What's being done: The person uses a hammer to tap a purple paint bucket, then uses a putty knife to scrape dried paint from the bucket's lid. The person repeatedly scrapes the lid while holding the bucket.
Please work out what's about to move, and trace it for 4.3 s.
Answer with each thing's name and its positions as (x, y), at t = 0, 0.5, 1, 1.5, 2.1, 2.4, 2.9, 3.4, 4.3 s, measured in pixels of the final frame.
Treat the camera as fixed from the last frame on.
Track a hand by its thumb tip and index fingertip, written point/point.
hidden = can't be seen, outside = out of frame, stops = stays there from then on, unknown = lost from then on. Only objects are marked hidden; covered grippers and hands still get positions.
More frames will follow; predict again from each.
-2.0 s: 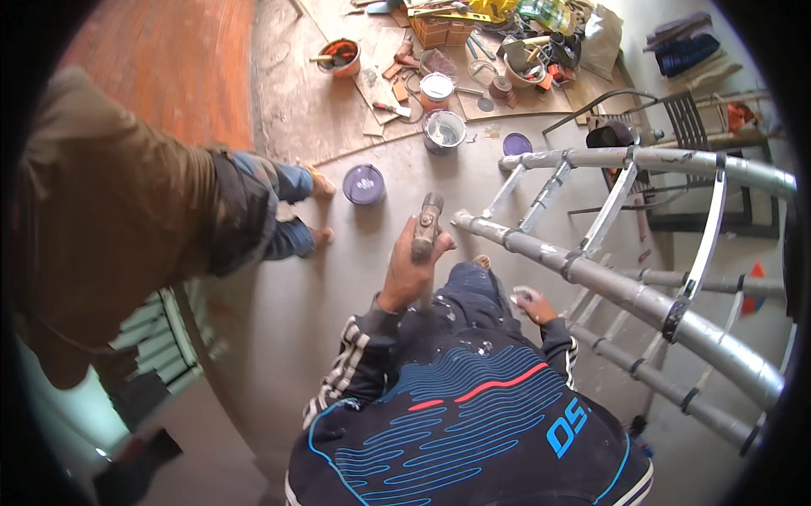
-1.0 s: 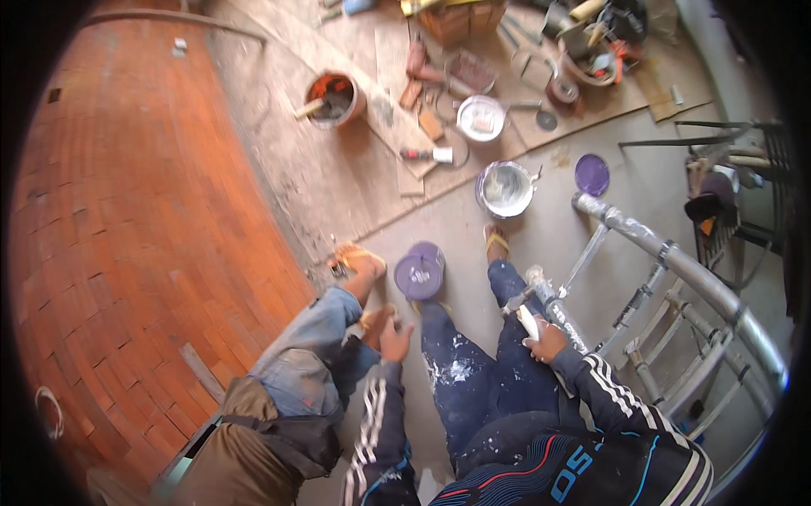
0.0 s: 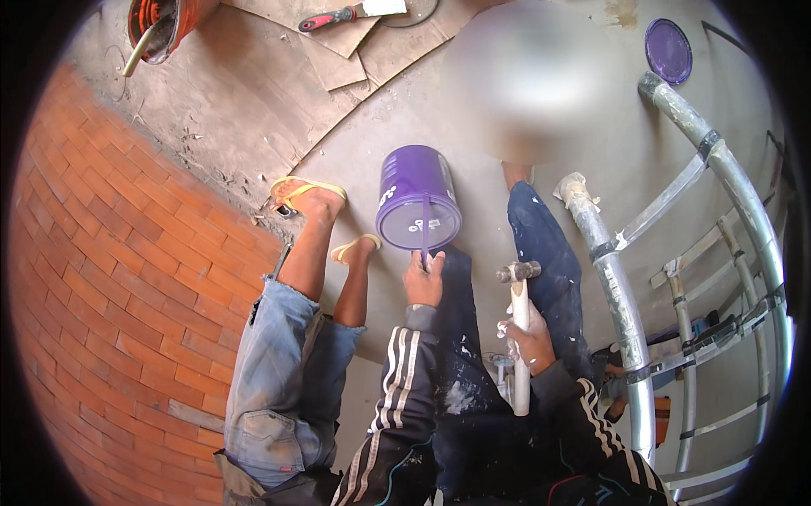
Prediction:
hammer with white handle: (521, 316) (531, 307) (529, 302) (522, 299) (547, 361) (533, 396) (574, 247) (528, 188) (515, 164)
purple paint bucket with lid: (418, 202) (459, 186) (461, 189) (461, 189) (461, 189) (461, 189) (468, 186) (469, 207) (464, 193)
putty knife with red and black handle: (351, 14) (351, 14) (351, 14) (334, 43) (424, 225) (413, 219) (427, 235) (425, 258) (463, 269)
left hand: (441, 255)/(430, 261) (448, 215)/(435, 211) (319, 32)/(307, 2) (342, 68)/(329, 62) (446, 225)/(436, 215) (437, 210)/(427, 210) (432, 208)/(425, 217) (432, 228)/(421, 222) (448, 256)/(457, 249)
right hand: (503, 325)/(509, 312) (515, 315)/(521, 307) (514, 316)/(514, 300) (506, 324)/(506, 304) (539, 374)/(553, 360) (527, 409)/(538, 392) (555, 260)/(567, 226) (512, 197)/(526, 173) (497, 182)/(508, 151)

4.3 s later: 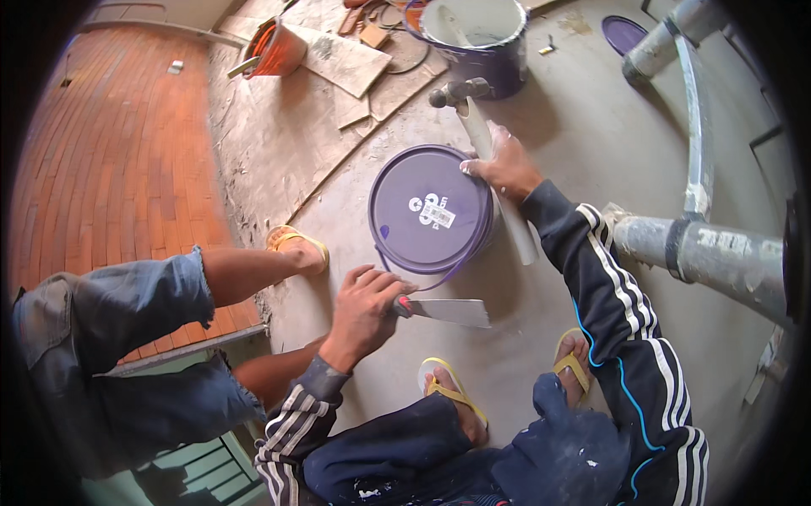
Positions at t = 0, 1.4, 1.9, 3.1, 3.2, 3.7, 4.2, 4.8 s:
hammer with white handle: (484, 145) (562, 283) (554, 239) (559, 296) (566, 295) (580, 299) (589, 302) (585, 309)
purple paint bucket with lid: (432, 209) (480, 275) (464, 272) (466, 284) (466, 284) (459, 293) (474, 310) (470, 296)
putty knife with red and black handle: (412, 307) (428, 284) (385, 279) (367, 218) (380, 219) (376, 245) (460, 218) (426, 226)
left hand: (400, 304)/(413, 287) (395, 300)/(383, 292) (400, 298)/(383, 286) (379, 276)/(360, 264) (390, 276)/(371, 262) (386, 292)/(374, 282) (460, 305)/(463, 259) (443, 320)/(427, 286)
right hand: (463, 166)/(475, 136) (536, 301)/(551, 278) (522, 256)/(540, 227) (544, 307)/(554, 282) (555, 305)/(567, 282) (583, 313)/(587, 294) (584, 310)/(589, 289) (585, 313)/(594, 295)

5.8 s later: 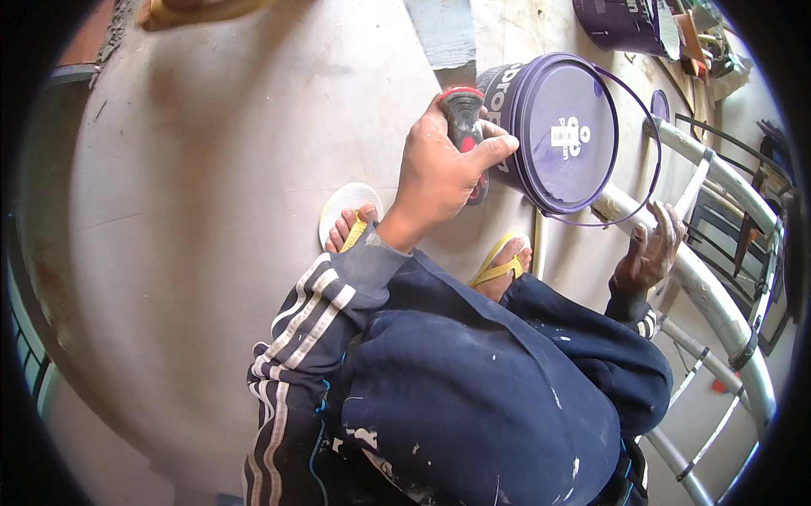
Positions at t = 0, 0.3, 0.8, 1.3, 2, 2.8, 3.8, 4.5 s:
purple paint bucket with lid: (551, 133) (553, 134) (549, 134) (544, 136) (558, 135) (537, 126) (522, 122) (521, 96)
putty knife with red and black handle: (460, 99) (458, 93) (458, 100) (448, 105) outside (542, 26) (472, 17) outside
left hand: (510, 146)/(484, 118) (506, 134)/(481, 112) (512, 155)/(484, 120) (497, 161)/(473, 123) (619, 79)/(612, 16) (531, 65)/(531, 42) (486, 59)/(444, 39) (507, 17)/(475, 5)
right hand: (638, 221)/(656, 202) (588, 212)/(617, 184) (539, 188)/(623, 143) (658, 197)/(673, 176) (557, 237)/(599, 187) (578, 190)/(572, 175) (581, 170)/(578, 160) (581, 150)/(583, 135)

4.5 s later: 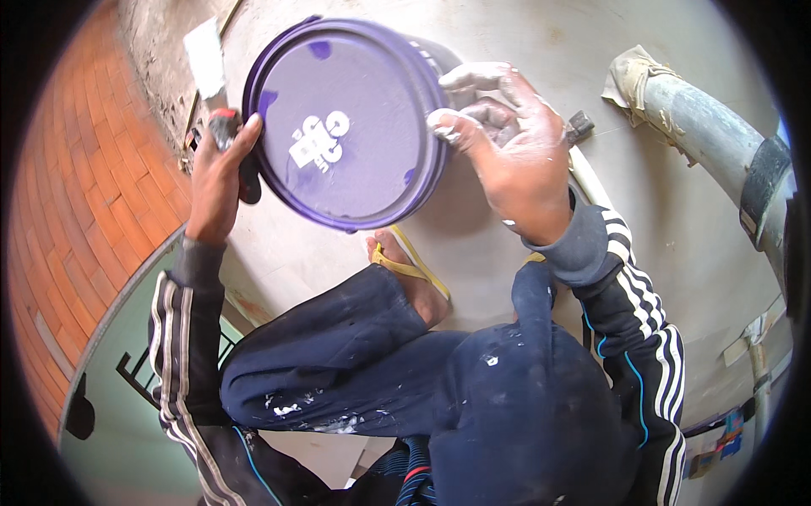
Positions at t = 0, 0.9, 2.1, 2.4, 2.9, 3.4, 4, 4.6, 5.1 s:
hammer with white handle: (588, 177) hidden (592, 181) (589, 198) (565, 319) (488, 230) (500, 251) (481, 248) (499, 262)
purple paint bucket with lid: (348, 124) (351, 97) (344, 82) (344, 82) (346, 97) (335, 120) (273, 160) stops
putty knife with red and black handle: (223, 116) (228, 121) (323, 297) (260, 310) outside outside (166, 148) (110, 217) (270, 60)
left hand: (255, 118)/(250, 127) (258, 120)/(269, 120) (298, 451)/(320, 371) (236, 399)/(237, 323) outside (278, 36)/outside (160, 210)/(163, 135) (105, 251)/(67, 180) (354, 111)/(366, 30)
right hand: (441, 122)/(452, 83) (456, 114)/(453, 59) (602, 209)/(610, 184) (591, 231)/(606, 211) (513, 323)/(551, 318) (465, 253)/(492, 219) (474, 264)/(486, 242) (451, 268)/(465, 249) (475, 283)/(486, 262)

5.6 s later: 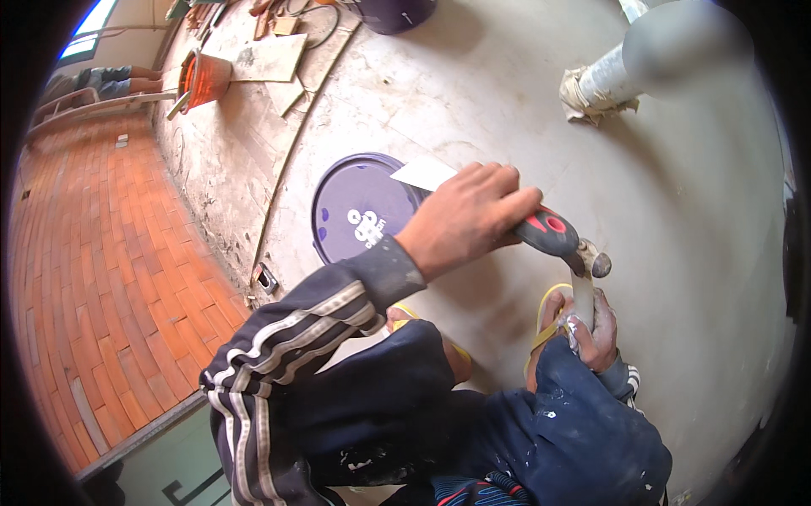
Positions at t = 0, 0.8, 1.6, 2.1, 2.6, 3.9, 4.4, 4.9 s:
hammer with white handle: (583, 297) (589, 298) (683, 298) (678, 231) (712, 159) (765, 197) (762, 220) (733, 187)
putty knife with red and black handle: (488, 209) (491, 167) (479, 115) (481, 127) (475, 116) (470, 91) (461, 102) (459, 89)
left hand: (517, 234)/(529, 201) (534, 197)/(532, 154) (516, 131)/(507, 84) (522, 145)/(513, 113) (526, 126)/(509, 97) (514, 101)/(492, 72) (508, 112)/(492, 81) (501, 103)/(497, 78)
right hand: (575, 318)/(574, 296) (583, 321)/(583, 296) (647, 316)/(651, 278) (656, 281)/(642, 230) (704, 203)/(679, 151) (721, 206)/(730, 167) (680, 238)/(688, 199) (702, 200)/(696, 167)

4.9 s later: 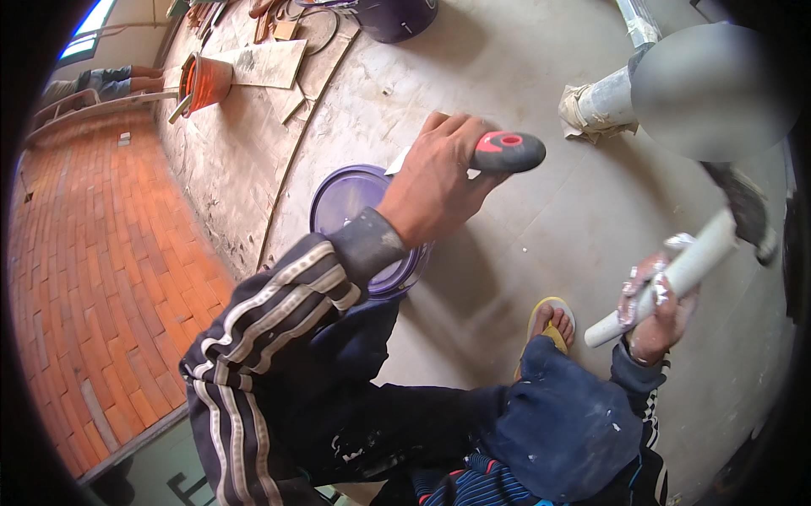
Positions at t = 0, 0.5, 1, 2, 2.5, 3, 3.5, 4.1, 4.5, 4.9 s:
hammer with white handle: (694, 263) (674, 215) (680, 219) (610, 200) (543, 215) (612, 270) (611, 280) (630, 280) stops
putty knife with red and black handle: (463, 154) (429, 105) (446, 109) (447, 130) (449, 159) (286, 62) (241, 271) (318, 302) (350, 316) (344, 324)
left hand: (500, 169)/(499, 147) (465, 124)/(436, 122) (472, 131)/(452, 128) (458, 161)/(439, 148) (468, 178)/(457, 163) (310, 43)/(318, 39) (259, 279)/(257, 250) (339, 292)/(322, 286) (378, 300)/(352, 297) (371, 297)/(339, 301)
right hand: (661, 274)/(666, 236) (653, 219)/(644, 169) (697, 174)/(663, 167) (598, 233)/(592, 211) (543, 256)/(536, 229) (596, 293)/(603, 282) (614, 304)/(625, 277) (633, 301)/(645, 279) stops

